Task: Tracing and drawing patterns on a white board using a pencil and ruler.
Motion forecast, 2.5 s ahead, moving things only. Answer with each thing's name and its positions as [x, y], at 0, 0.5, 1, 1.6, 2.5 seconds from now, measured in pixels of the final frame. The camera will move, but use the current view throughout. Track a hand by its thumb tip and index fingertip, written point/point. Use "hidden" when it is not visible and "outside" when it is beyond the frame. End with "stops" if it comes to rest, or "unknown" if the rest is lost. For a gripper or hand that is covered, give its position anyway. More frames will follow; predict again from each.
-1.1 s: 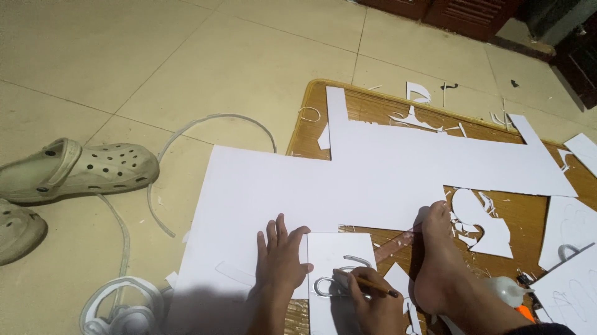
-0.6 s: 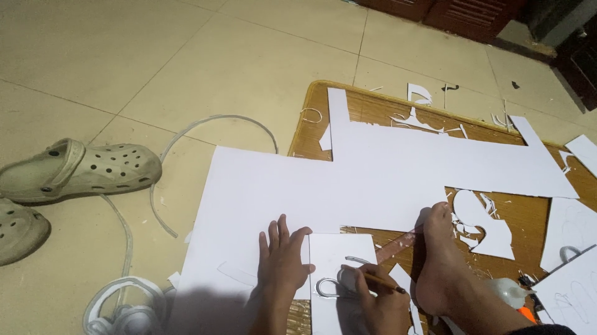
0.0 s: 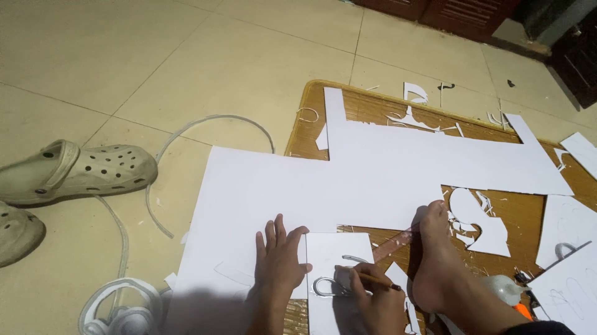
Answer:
yellow-brown pencil: [376, 280] [384, 277] [386, 283] [391, 283] [372, 293]
left hand: [306, 268]/[300, 231] [306, 267]/[301, 231] [304, 268]/[300, 232] [305, 267]/[301, 232] [315, 279]/[297, 271]
right hand: [354, 278]/[353, 276] [363, 274]/[366, 273] [364, 278]/[367, 276] [368, 277]/[371, 275] [372, 285]/[368, 279]

